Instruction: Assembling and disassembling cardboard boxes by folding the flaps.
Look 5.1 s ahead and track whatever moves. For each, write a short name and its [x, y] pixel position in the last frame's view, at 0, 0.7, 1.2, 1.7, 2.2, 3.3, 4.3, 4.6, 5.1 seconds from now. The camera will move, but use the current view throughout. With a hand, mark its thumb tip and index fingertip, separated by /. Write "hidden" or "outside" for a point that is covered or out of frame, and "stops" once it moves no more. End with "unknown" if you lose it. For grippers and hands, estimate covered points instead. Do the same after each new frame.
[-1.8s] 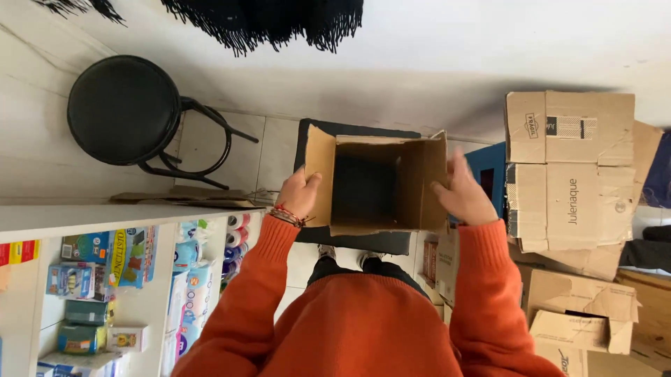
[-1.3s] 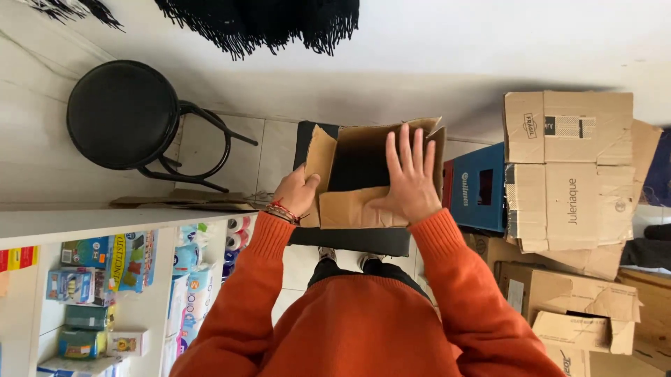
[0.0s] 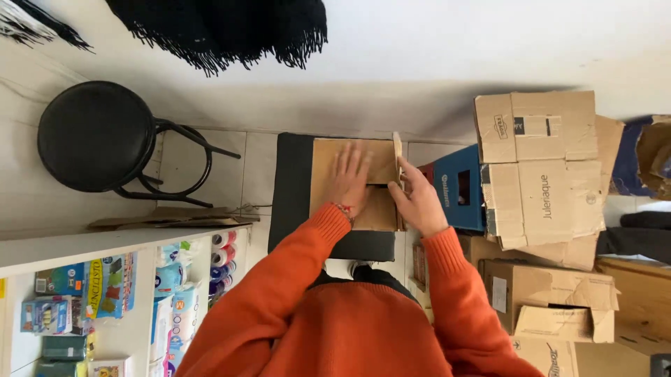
small plain brown cardboard box: [359, 183] [358, 177] [351, 181] [350, 184] [354, 188] [350, 209] [348, 184] [343, 185] [341, 179]
left hand: [369, 184]/[364, 148] [374, 139]/[372, 135] [339, 192]/[355, 171] [337, 172]/[321, 161] [328, 170]/[334, 158] [304, 193]/[305, 181] [322, 201]/[315, 175] [363, 213]/[360, 188] [355, 161]/[350, 149]
right hand: [386, 184]/[406, 151] [376, 200]/[369, 184] [349, 201]/[350, 186] [360, 211]/[357, 204] [378, 201]/[373, 200] [392, 187]/[394, 188] [378, 188]/[368, 179] [366, 196]/[350, 166] [370, 188]/[366, 169]

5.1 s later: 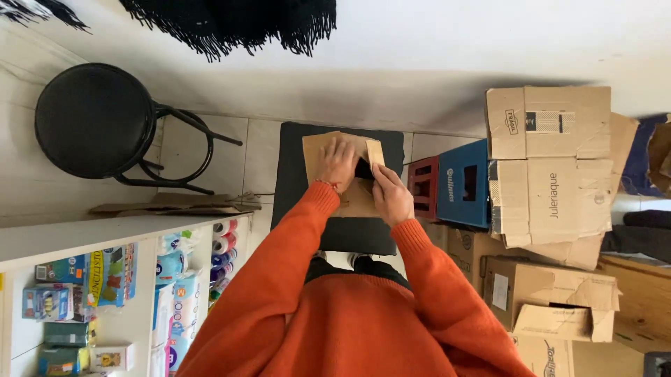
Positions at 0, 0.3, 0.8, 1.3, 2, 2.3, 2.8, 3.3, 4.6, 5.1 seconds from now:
small plain brown cardboard box: [346, 174] [348, 174] [351, 185] [347, 188] [348, 184] [346, 185] [351, 187] [358, 190] [357, 183] [389, 197]
left hand: [361, 156]/[355, 143] [359, 139]/[355, 135] [348, 184]/[355, 179] [344, 203]/[331, 185] [349, 174]/[347, 169] [345, 241]/[328, 221] [345, 221]/[338, 209] [362, 227]/[354, 226] [297, 169]/[315, 176] [343, 182]/[352, 181]
right hand: [375, 184]/[371, 165] [369, 197]/[366, 178] [357, 208]/[347, 185] [362, 210]/[358, 210] [364, 208]/[355, 208] [358, 211]/[360, 194] [360, 211]/[366, 194] [370, 205]/[363, 198] [409, 188]/[395, 183] [441, 217]/[416, 205]

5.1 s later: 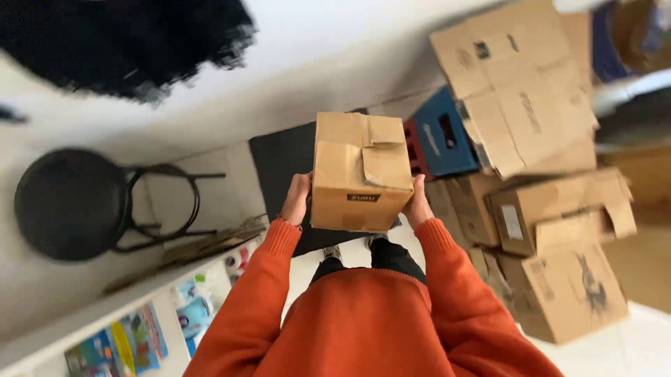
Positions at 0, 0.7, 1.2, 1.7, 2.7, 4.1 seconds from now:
small plain brown cardboard box: [362, 171] [447, 183] [611, 225] [657, 315] [610, 278] [610, 278]
Julenaque cardboard box: [514, 89] [514, 89] [514, 89] [514, 89] [514, 89] [460, 117]
left hand: [313, 173]/[324, 170] [393, 177]/[392, 162] [546, 216]/[538, 186] [601, 285]/[594, 259] [538, 225]/[532, 217] [389, 166]/[382, 125]
right hand: [419, 171]/[393, 169] [460, 205]/[462, 197] [586, 255]/[574, 253] [632, 340]/[634, 339] [601, 258]/[648, 269] [480, 193]/[477, 185]

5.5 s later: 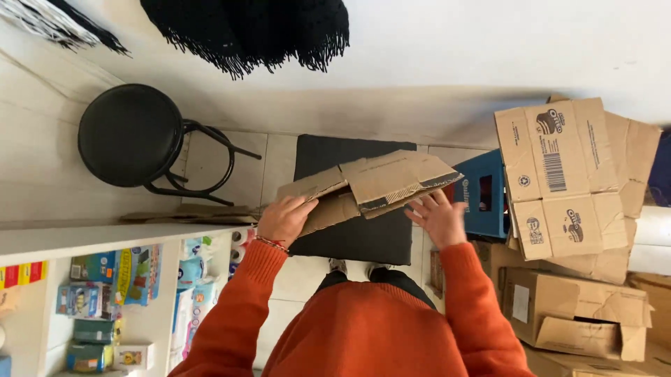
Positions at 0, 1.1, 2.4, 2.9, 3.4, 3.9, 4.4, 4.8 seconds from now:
Julenaque cardboard box: [367, 188] [373, 196] [379, 196] stops
left hand: [306, 210]/[316, 205] [312, 197]/[314, 174] [391, 197]/[389, 161] [402, 160]/[387, 171] [386, 187]/[384, 187] [365, 177]/[356, 165] [360, 190]/[380, 153] [371, 205]/[336, 160]
right hand: [476, 198]/[426, 182] [382, 224]/[405, 165] [415, 199]/[432, 163] [408, 209]/[400, 193] [375, 217]/[376, 202] [372, 211]/[386, 219] [373, 218]/[384, 198] [406, 195]/[427, 184]

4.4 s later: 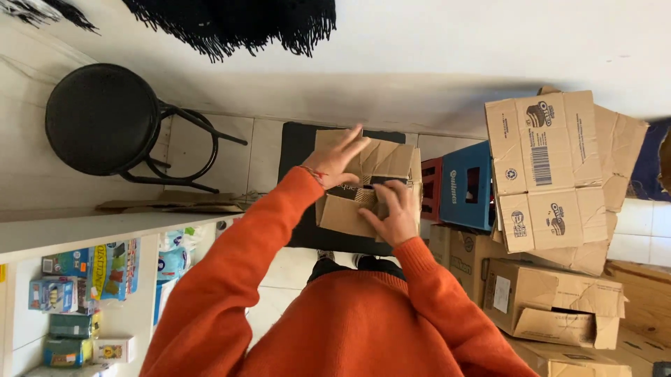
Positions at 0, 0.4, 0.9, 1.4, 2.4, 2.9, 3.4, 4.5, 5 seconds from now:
Julenaque cardboard box: [368, 185] [369, 185] [371, 189] [372, 165] [366, 192] [365, 195] [368, 194] [361, 199] [359, 199]
left hand: [348, 182]/[370, 144] [360, 199]/[323, 150] [329, 163]/[320, 177] [302, 153]/[324, 153] [313, 205]/[321, 191] [345, 226]/[317, 198] [343, 215]/[333, 205] [383, 195]/[382, 172] [373, 170]/[363, 180]
right hand: [361, 211]/[373, 191] [395, 188]/[417, 176] [420, 161]/[402, 182] [451, 170]/[426, 173] [419, 179]/[443, 147] [414, 181]/[399, 175] [402, 205]/[394, 185] [405, 207]/[407, 176] [366, 212]/[365, 190]

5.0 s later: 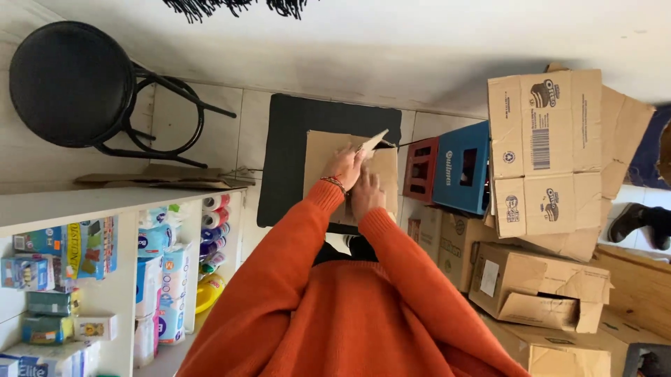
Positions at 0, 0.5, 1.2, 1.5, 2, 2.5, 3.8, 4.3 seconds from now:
left hand: [367, 149]/[356, 159] [338, 195]/[346, 182] [321, 181]/[313, 165] [302, 177]/[285, 169] [340, 179]/[343, 142] [322, 178]/[328, 164] [340, 195]/[345, 181] [351, 173]/[347, 174]
right hand: [358, 192]/[358, 169] [352, 209]/[344, 184] [335, 211]/[353, 206] [336, 228]/[335, 221] [335, 205]/[341, 197] [335, 202]/[348, 192] [349, 218]/[346, 202] [353, 225]/[351, 211]

